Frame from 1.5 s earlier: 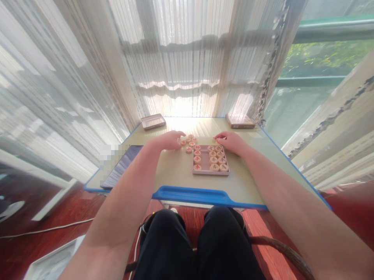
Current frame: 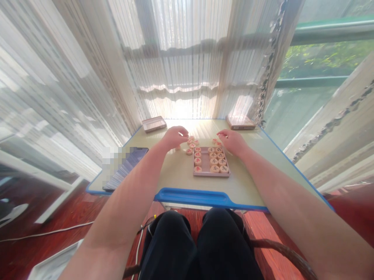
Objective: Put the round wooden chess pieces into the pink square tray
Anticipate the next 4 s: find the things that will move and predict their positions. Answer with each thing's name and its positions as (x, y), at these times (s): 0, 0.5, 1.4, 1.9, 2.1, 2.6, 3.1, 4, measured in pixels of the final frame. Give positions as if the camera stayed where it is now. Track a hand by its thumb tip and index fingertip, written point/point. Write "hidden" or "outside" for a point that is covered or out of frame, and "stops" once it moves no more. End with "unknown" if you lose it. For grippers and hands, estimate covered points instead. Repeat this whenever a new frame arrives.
round wooden chess piece: (189, 139) (191, 138) (201, 141) (198, 163) (197, 167) stops
left hand: (188, 139)/(188, 136) (194, 132)/(192, 131) (202, 144)/(203, 140) (190, 132)/(193, 127) (193, 136)/(196, 131) (192, 131)/(193, 129) (186, 126)/(188, 125) (179, 150)/(180, 149)
right hand: (221, 135)/(217, 136) (212, 137)/(208, 136) (204, 144)/(201, 140) (202, 168)/(201, 167) (198, 171)/(200, 170) (202, 169)/(199, 173) (203, 165)/(197, 170) (200, 167)/(196, 168)

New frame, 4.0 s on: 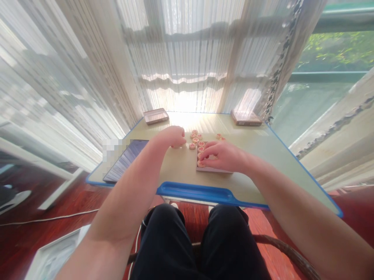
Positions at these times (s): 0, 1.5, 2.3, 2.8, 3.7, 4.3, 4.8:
round wooden chess piece: (182, 142) (207, 135) (210, 139) (208, 144) stops
left hand: (181, 144)/(183, 142) (208, 137)/(208, 139) (199, 129)/(202, 126) (192, 125)/(195, 127) (196, 126)/(198, 130) (196, 136)/(196, 134) (195, 136)/(194, 133)
right hand: (203, 162)/(200, 163) (209, 140)/(207, 136) (211, 141)/(211, 139) (207, 149)/(209, 147) (209, 147)/(209, 146) (227, 136)/(223, 134) (223, 137)/(222, 135)

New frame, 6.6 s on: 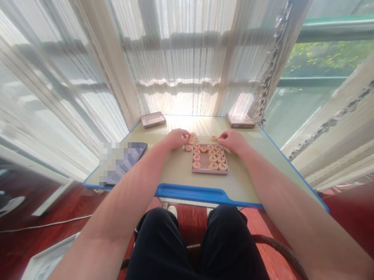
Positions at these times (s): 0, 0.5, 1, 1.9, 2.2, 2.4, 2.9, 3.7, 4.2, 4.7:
round wooden chess piece: (191, 140) (192, 138) (204, 137) (204, 135) (205, 136) (206, 137) (204, 146) stops
left hand: (186, 141)/(190, 138) (191, 138)/(189, 137) (203, 138)/(202, 136) (205, 140)/(207, 135) (203, 140)/(205, 135) (204, 142)/(207, 137) (197, 136)/(199, 135) (185, 142)/(194, 138) (190, 143)/(194, 142) (190, 142)/(195, 139)
right hand: (219, 141)/(220, 140) (219, 137)/(221, 135) (206, 139)/(206, 137) (206, 139)/(205, 135) (206, 138)/(205, 136) (206, 139)/(207, 137) (204, 148)/(205, 145) (203, 149)/(204, 147) (202, 148)/(205, 145) (207, 144)/(207, 142)

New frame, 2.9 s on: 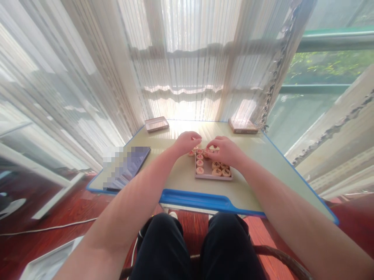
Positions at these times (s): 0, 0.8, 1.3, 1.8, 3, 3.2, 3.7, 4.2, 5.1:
round wooden chess piece: hidden (194, 147) (194, 146) (195, 145) (205, 143) (207, 143) (207, 144) (207, 155) (206, 159)
left hand: (200, 140)/(201, 140) (188, 147)/(197, 142) (193, 147)/(196, 146) (193, 146)/(198, 144) (207, 144)/(204, 141) (208, 145)/(205, 141) (207, 144)/(207, 142) (190, 129)/(193, 127) (195, 135)/(200, 134)
right hand: (207, 153)/(208, 150) (206, 154)/(207, 152) (205, 153)/(208, 149) (210, 148)/(210, 147) (207, 146)/(206, 141) (207, 147)/(206, 141) (207, 147)/(206, 143) (207, 159)/(208, 158) (208, 162)/(207, 162)

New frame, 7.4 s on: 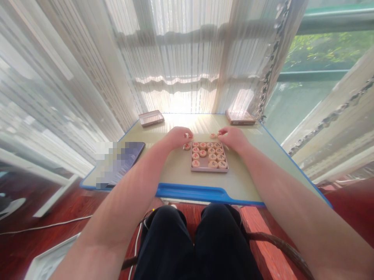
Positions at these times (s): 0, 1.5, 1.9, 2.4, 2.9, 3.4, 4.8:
round wooden chess piece: (213, 136) (203, 150) stops
right hand: (220, 137)/(219, 133) (202, 152)/(200, 151) (202, 153)/(199, 151) (218, 136)/(209, 138) (216, 137)/(218, 135) (219, 133)/(219, 134) (214, 138)/(215, 136)

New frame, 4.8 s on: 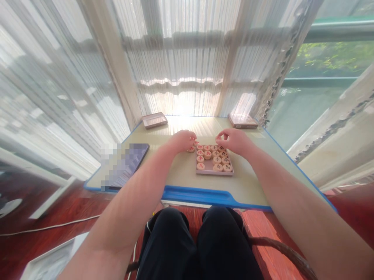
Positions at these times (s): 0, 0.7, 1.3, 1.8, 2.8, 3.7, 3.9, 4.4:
round wooden chess piece: (219, 140) (209, 159) (207, 163) stops
right hand: (218, 141)/(219, 140) (210, 164)/(211, 164) (209, 163)/(216, 166) (206, 164)/(215, 166) (207, 163)/(213, 164) (205, 160)/(210, 162) (208, 146)/(213, 153) (211, 150)/(209, 151)

